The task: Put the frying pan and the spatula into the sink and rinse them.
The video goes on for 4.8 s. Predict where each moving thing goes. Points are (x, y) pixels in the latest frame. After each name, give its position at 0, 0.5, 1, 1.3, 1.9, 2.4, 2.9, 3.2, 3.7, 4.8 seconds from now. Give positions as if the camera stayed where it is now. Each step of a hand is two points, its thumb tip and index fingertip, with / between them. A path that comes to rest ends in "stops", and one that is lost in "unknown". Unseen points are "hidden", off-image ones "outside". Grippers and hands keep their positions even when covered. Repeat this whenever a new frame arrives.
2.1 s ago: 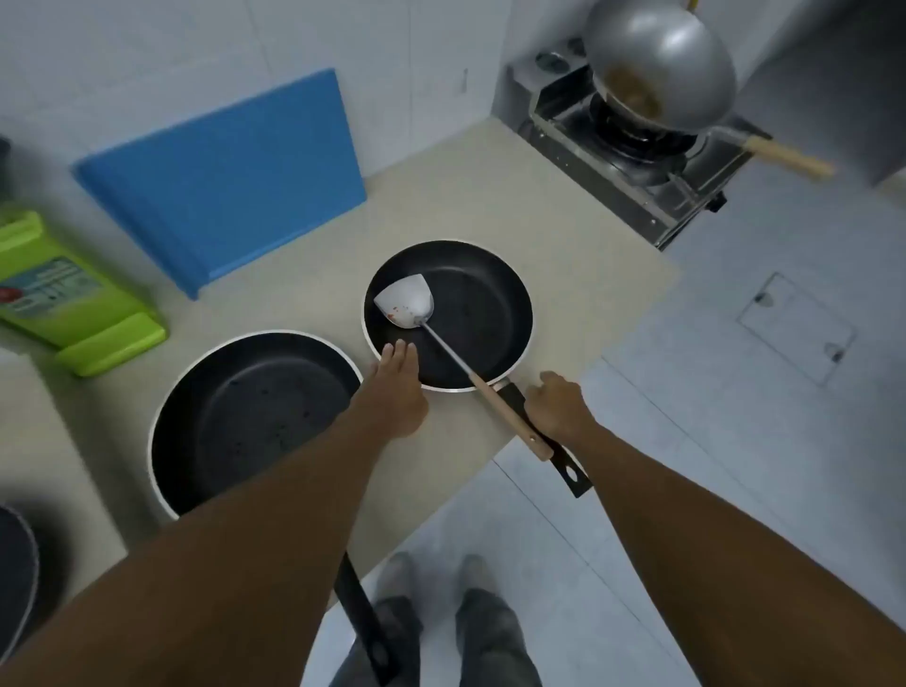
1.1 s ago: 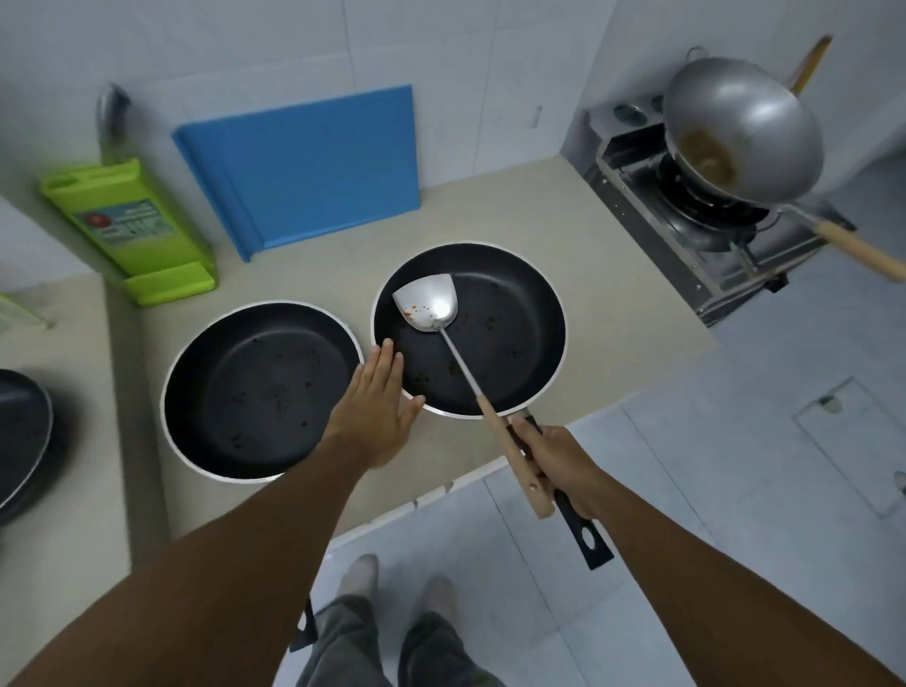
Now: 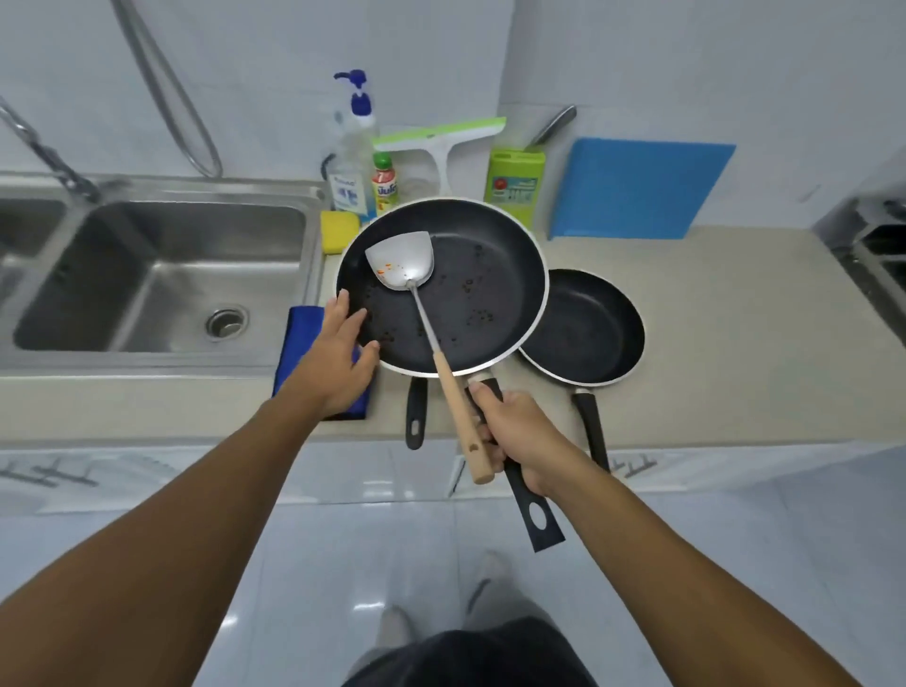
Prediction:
black frying pan with purple underside: (443, 286) (263, 239) (191, 218) (151, 214) (159, 221) (174, 237) (172, 241) (165, 233) (115, 200) (101, 210)
metal spatula with wooden handle: (432, 341) (262, 295) (187, 269) (160, 271) (81, 256) (101, 306) (128, 324) (112, 312) (69, 296) (69, 296)
chrome faucet lever: (74, 181) (74, 181) (74, 181) (74, 181) (74, 181) (74, 181) (74, 181) (74, 181) (74, 181) (55, 174)
left hand: (376, 340)/(360, 307) (198, 292)/(192, 274) (164, 261)/(173, 267) (162, 259)/(147, 282) (72, 247)/(86, 259) (106, 299)/(114, 308) (134, 314)/(135, 324) (99, 301)/(107, 302) (105, 271)/(122, 288) (26, 170)/(37, 169)
right hand: (474, 380)/(478, 412) (297, 318)/(294, 352) (211, 290)/(212, 321) (165, 286)/(156, 314) (163, 288)/(160, 313) (179, 304)/(177, 329) (181, 303)/(177, 327) (171, 298)/(167, 322) (112, 272)/(112, 292) (114, 281)/(112, 305)

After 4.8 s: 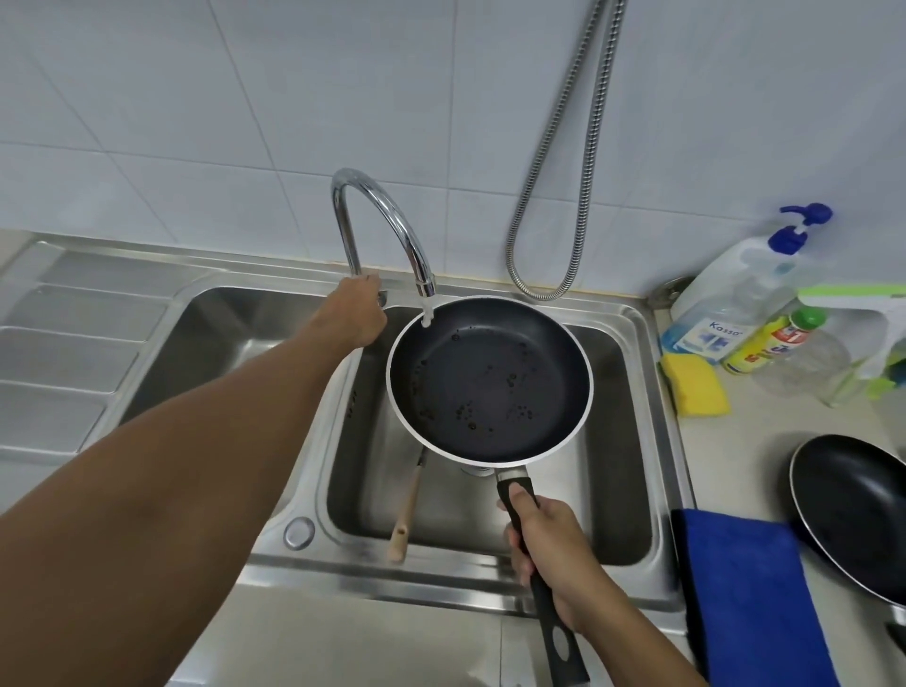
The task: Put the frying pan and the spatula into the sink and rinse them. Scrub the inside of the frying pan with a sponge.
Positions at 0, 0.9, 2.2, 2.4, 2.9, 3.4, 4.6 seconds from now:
black frying pan with purple underside: (490, 381) (489, 371) (483, 369) (475, 368) (458, 366) (463, 368) (486, 375)
yellow sponge: (695, 384) (695, 384) (687, 379) (641, 382) (438, 312) (388, 286) (515, 347)
left hand: (372, 301)/(372, 294) (519, 449)/(518, 506) (473, 464)/(471, 473) (471, 461)/(466, 471) (456, 457)/(453, 465) (454, 456)/(448, 463) (472, 470)/(466, 477)
right hand: (516, 491)/(502, 518) (508, 505)/(503, 513) (678, 396)/(711, 384) (623, 399)/(648, 375) (437, 334)/(436, 297) (399, 292)/(359, 284) (502, 349)/(508, 343)

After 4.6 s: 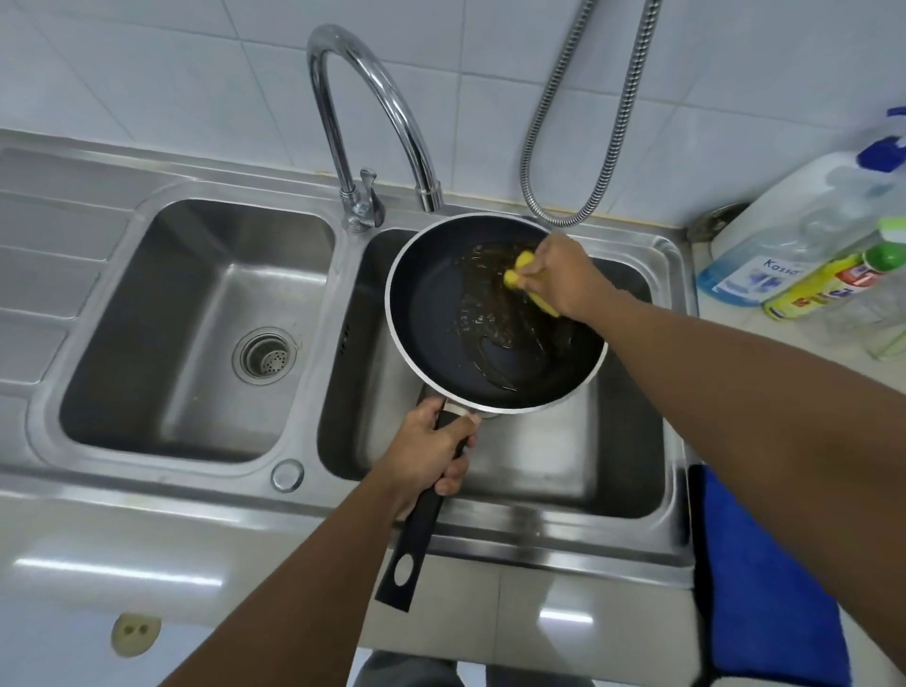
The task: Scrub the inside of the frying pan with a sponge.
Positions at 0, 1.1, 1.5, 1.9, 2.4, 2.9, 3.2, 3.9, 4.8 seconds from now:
black frying pan with purple underside: (497, 313) (508, 303) (479, 300) (490, 304) (489, 303) (520, 313) (512, 322) (530, 318) (490, 311)
yellow sponge: (529, 282) (459, 265) (499, 363) (501, 266) (513, 345) (494, 326) (523, 317) (629, 281) (750, 344)
left hand: (476, 418)/(469, 425) (477, 410)/(474, 406) (460, 404)/(452, 407) (467, 414)/(460, 415) (461, 408)/(453, 410) (493, 425)/(487, 425) (485, 439)/(478, 439) (499, 427)/(490, 428) (464, 419)/(459, 424)
right hand: (516, 283)/(522, 277) (451, 266)/(453, 251) (516, 375)/(506, 371) (491, 261)/(493, 254) (515, 373)/(509, 351) (474, 340)/(473, 298) (498, 300)/(511, 316) (603, 286)/(620, 261) (530, 231)/(500, 211)

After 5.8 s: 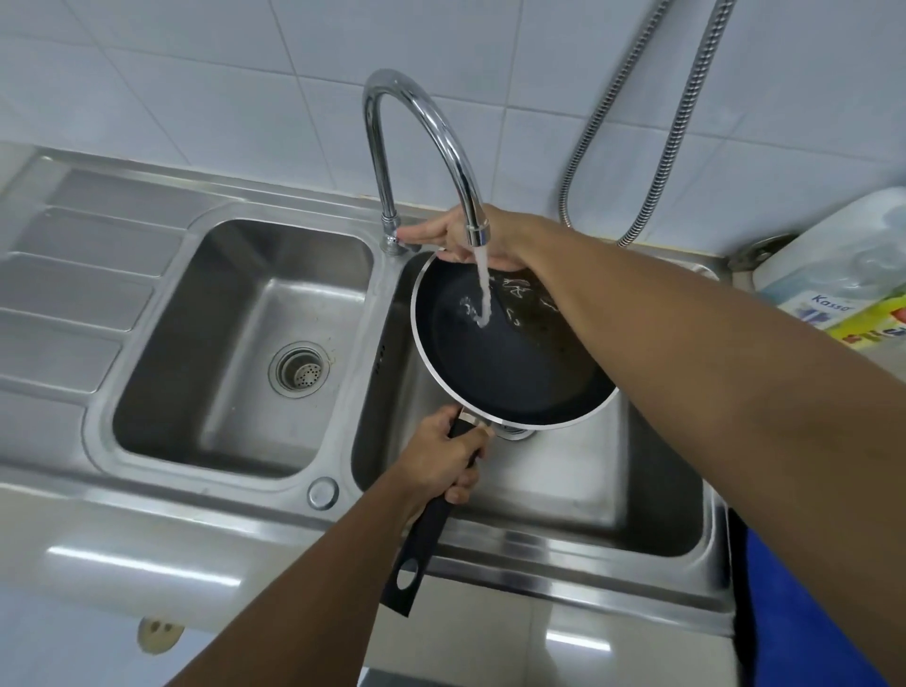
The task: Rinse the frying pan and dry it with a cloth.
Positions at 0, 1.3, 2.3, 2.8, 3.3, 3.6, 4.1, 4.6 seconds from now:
black frying pan with purple underside: (515, 334) (515, 326) (529, 326) (521, 331) (507, 320) (491, 310) (501, 330) (505, 336)
chrome faucet lever: (402, 241) (410, 244) (410, 244) (410, 244) (410, 244) (410, 244) (410, 244) (410, 222)
left hand: (489, 433)/(481, 432) (464, 429)/(467, 406) (473, 427)/(471, 410) (469, 431)/(467, 405) (475, 417)/(473, 398) (462, 411)/(460, 396) (474, 427)/(471, 424) (472, 431)/(468, 422)
right hand: (449, 263)/(404, 248) (531, 346)/(532, 328) (473, 332)/(489, 279) (488, 310)/(502, 269) (498, 386)/(489, 351) (512, 327)/(529, 298) (492, 235)/(454, 225) (454, 232)/(422, 197)

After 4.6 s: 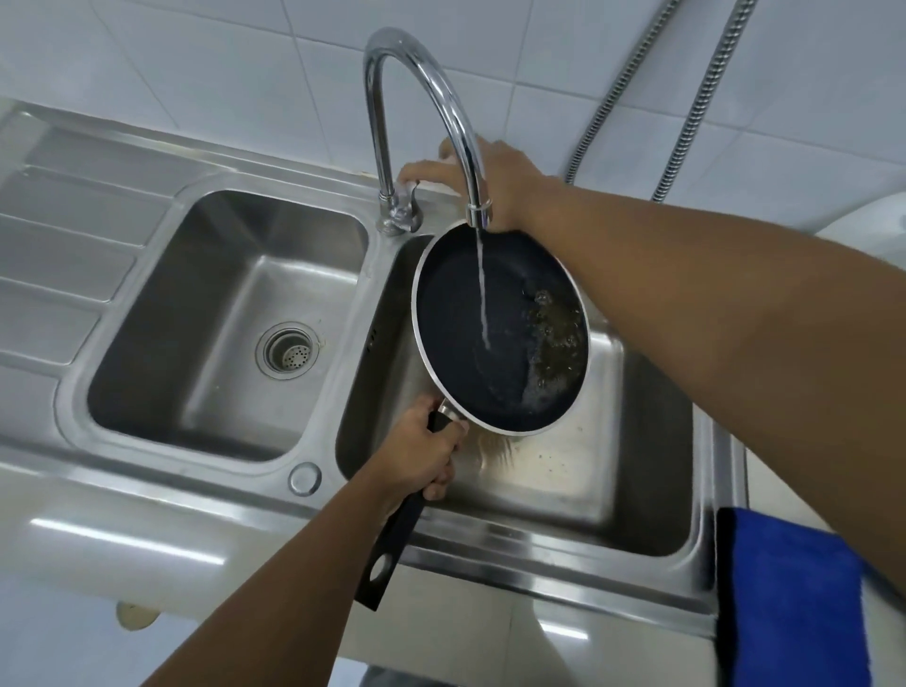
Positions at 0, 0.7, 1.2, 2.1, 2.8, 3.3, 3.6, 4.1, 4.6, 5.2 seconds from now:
black frying pan with purple underside: (501, 326) (589, 358) (634, 383) (667, 361) (665, 342) (671, 324) (700, 352) (724, 353) (710, 354) (716, 337)
blue cloth: (793, 602) (793, 602) (793, 602) (682, 351) (713, 335) (607, 449) (736, 377) (709, 333) (723, 315) (728, 400)
left hand: (462, 421)/(458, 412) (482, 449)/(501, 410) (544, 461)/(533, 458) (557, 460)/(552, 457) (537, 457)/(536, 449) (555, 438)/(554, 433) (567, 466)/(565, 461) (588, 475)/(586, 457) (580, 465)/(582, 442) (572, 473)/(578, 475)
right hand: (454, 214)/(422, 176) (621, 488)/(602, 414) (723, 540)/(760, 491) (703, 346)/(732, 291) (711, 372)/(684, 316) (608, 439)/(599, 403) (737, 374)/(718, 338) (628, 345)/(663, 275) (650, 292)/(694, 226) (672, 428)/(649, 373)

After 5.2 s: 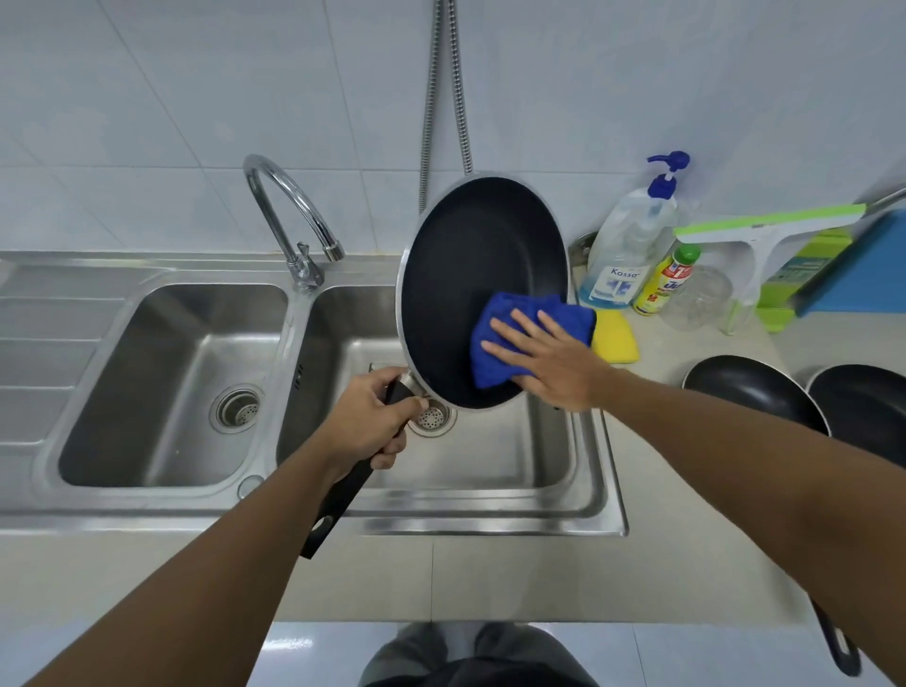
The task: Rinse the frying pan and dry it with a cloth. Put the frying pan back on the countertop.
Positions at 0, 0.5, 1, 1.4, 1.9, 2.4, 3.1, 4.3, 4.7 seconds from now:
black frying pan with purple underside: (483, 290) (497, 298) (498, 289) (517, 305) (465, 294) (477, 309) (567, 343) outside outside
blue cloth: (527, 337) (485, 245) (523, 233) (569, 327) (481, 407) (645, 447) (632, 469) stops
left hand: (422, 404)/(421, 401) (435, 409)/(433, 401) (440, 405)/(441, 393) (450, 413)/(453, 408) (421, 391)/(418, 384) (466, 415)/(466, 419) (564, 454)/(560, 463) outside outside
right hand: (515, 373)/(488, 338) (486, 285)/(442, 239) (509, 269)/(518, 212) (548, 347)/(576, 306) (483, 420)/(478, 378) (603, 469)/(631, 426) (679, 378)/(651, 375) outside outside

